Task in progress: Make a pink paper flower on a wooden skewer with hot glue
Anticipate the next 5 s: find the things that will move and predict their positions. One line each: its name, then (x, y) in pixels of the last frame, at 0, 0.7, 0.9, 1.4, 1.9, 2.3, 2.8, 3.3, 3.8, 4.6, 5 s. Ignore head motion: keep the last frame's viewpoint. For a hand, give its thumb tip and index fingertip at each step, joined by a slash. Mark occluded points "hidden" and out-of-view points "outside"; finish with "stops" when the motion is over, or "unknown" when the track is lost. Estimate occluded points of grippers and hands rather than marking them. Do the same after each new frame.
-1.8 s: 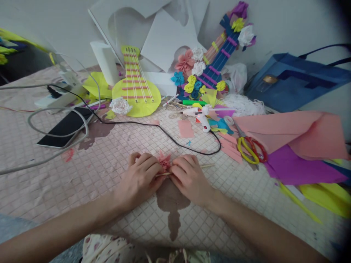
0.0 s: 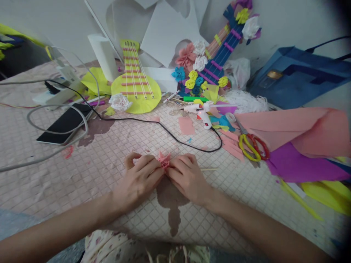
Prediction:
wooden skewer: (189, 170) (188, 168) (187, 167) (189, 169) (187, 170) (188, 171) (192, 173) (238, 158) (235, 129) (229, 139) (225, 146)
white hot glue gun with black cord: (200, 111) (200, 111) (200, 111) (200, 111) (200, 111) (200, 111) (200, 111) (200, 111) (200, 111) (211, 130) (202, 168)
left hand: (163, 176)/(164, 174) (161, 175)/(163, 176) (160, 173)/(162, 176) (162, 175)/(164, 176) (161, 176)/(162, 173) (161, 174)/(162, 172) (159, 175)/(162, 172) (156, 172)/(160, 172) (157, 170)/(160, 172) (158, 172)/(160, 172) (158, 172)/(160, 172)
right hand: (168, 174)/(167, 174) (169, 174)/(167, 175) (169, 173)/(167, 173) (169, 174)/(167, 175) (175, 176)/(174, 172) (187, 171)/(187, 173) (197, 175)/(195, 177) (239, 161)/(237, 158) (224, 134)/(224, 131) (208, 143)/(210, 147) (203, 182)/(212, 183)

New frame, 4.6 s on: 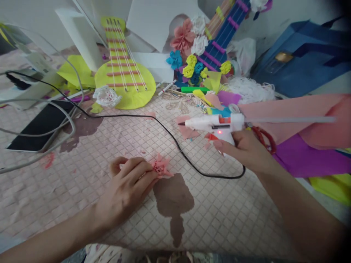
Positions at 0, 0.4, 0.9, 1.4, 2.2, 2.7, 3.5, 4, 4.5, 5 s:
wooden skewer: (241, 138) (241, 146) stops
white hot glue gun with black cord: (217, 126) (209, 175) (198, 177) (194, 175) (199, 176) (208, 169) (220, 169) (218, 110) (201, 104) (199, 106)
left hand: (155, 178)/(158, 177) (157, 178)/(158, 177) (157, 177)/(156, 178) (156, 177)/(156, 176) (157, 176)/(155, 177) (158, 173)/(156, 173) (158, 168)/(158, 158) stops
right hand: (213, 142)/(214, 145) (209, 190)/(220, 190) (201, 193)/(213, 193) (199, 189)/(201, 187) (203, 191)/(210, 190) (210, 185)/(204, 180) (218, 184)/(216, 181) (212, 121)/(211, 117) (203, 115)/(203, 111) (214, 115)/(216, 111)

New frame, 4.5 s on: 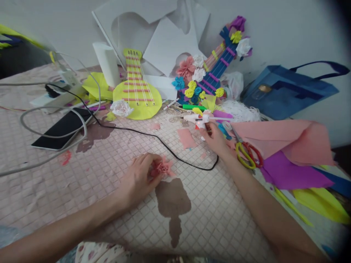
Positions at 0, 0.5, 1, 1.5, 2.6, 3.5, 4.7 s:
pink paper flower: (163, 168) (164, 168) (163, 167) (163, 168) (163, 169) (164, 168) (157, 161)
left hand: (161, 171)/(162, 163) (161, 172)/(161, 163) (161, 173)/(162, 164) (162, 172)/(162, 163) (162, 172)/(162, 164) (162, 172)/(162, 163) (155, 166)/(154, 156)
right hand: (201, 129)/(201, 126) (210, 129)/(211, 126) (170, 164)/(170, 166) (186, 158)/(187, 161) (180, 170)/(177, 171) (178, 171)/(180, 174) (208, 146)/(210, 145)

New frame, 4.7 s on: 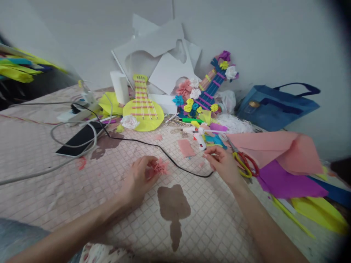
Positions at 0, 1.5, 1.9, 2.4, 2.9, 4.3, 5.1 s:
pink paper flower: (159, 168) (162, 175) (163, 175) stops
left hand: (158, 173)/(157, 164) (161, 178)/(161, 170) (160, 177)/(161, 169) (162, 178)/(161, 169) stops
right hand: (204, 154)/(206, 154) (199, 157)/(199, 155) (200, 161)/(197, 161) (197, 157)/(189, 153) (199, 157)/(198, 161) (192, 165)/(190, 166) (193, 167)/(189, 164)

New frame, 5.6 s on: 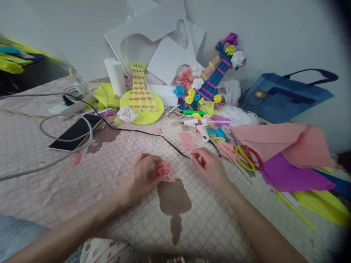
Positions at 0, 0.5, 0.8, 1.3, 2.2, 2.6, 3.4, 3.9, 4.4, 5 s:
pink paper flower: (165, 172) (163, 172) (164, 171) (164, 171) (164, 171) (164, 170) (165, 169) (164, 166) (163, 165) (162, 162)
wooden skewer: (236, 163) (236, 163) (236, 163) (236, 163) (236, 163) (236, 163) (236, 163) (236, 163) (233, 159) (230, 155)
left hand: (164, 173)/(162, 165) (164, 173)/(163, 166) (156, 166)/(158, 159) (160, 150)/(157, 152) (167, 159)/(169, 159) (156, 161)/(157, 164) (155, 163)/(155, 165) (158, 153)/(159, 152) (158, 172)/(149, 170) (152, 159)/(148, 163)
right hand: (194, 158)/(191, 157) (192, 160)/(189, 162) (191, 161)/(188, 163) (187, 162)/(185, 165) (180, 167)/(176, 162) (178, 167)/(172, 164) (180, 167)/(176, 168) (178, 173)/(176, 172) (214, 143)/(214, 145) (227, 153)/(229, 154)

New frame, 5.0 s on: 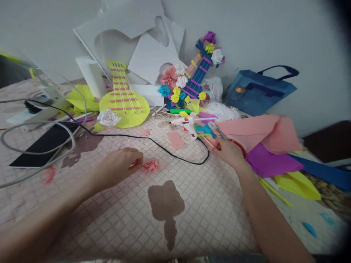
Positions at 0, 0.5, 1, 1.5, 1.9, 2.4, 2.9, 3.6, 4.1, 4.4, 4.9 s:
wooden skewer: (218, 150) (193, 157) (173, 172) (176, 174) stops
left hand: (141, 164)/(137, 168) (136, 165)/(137, 162) (148, 181)/(152, 173) (149, 179)/(157, 174) (151, 178)/(156, 176) (151, 178)/(155, 177) (150, 177)/(154, 178) (152, 178)/(155, 178) (148, 179)/(153, 178) stops
right hand: (215, 148)/(217, 149) (192, 159)/(188, 158) (169, 173)/(164, 176) (166, 177)/(163, 179) (166, 178)/(163, 179) stops

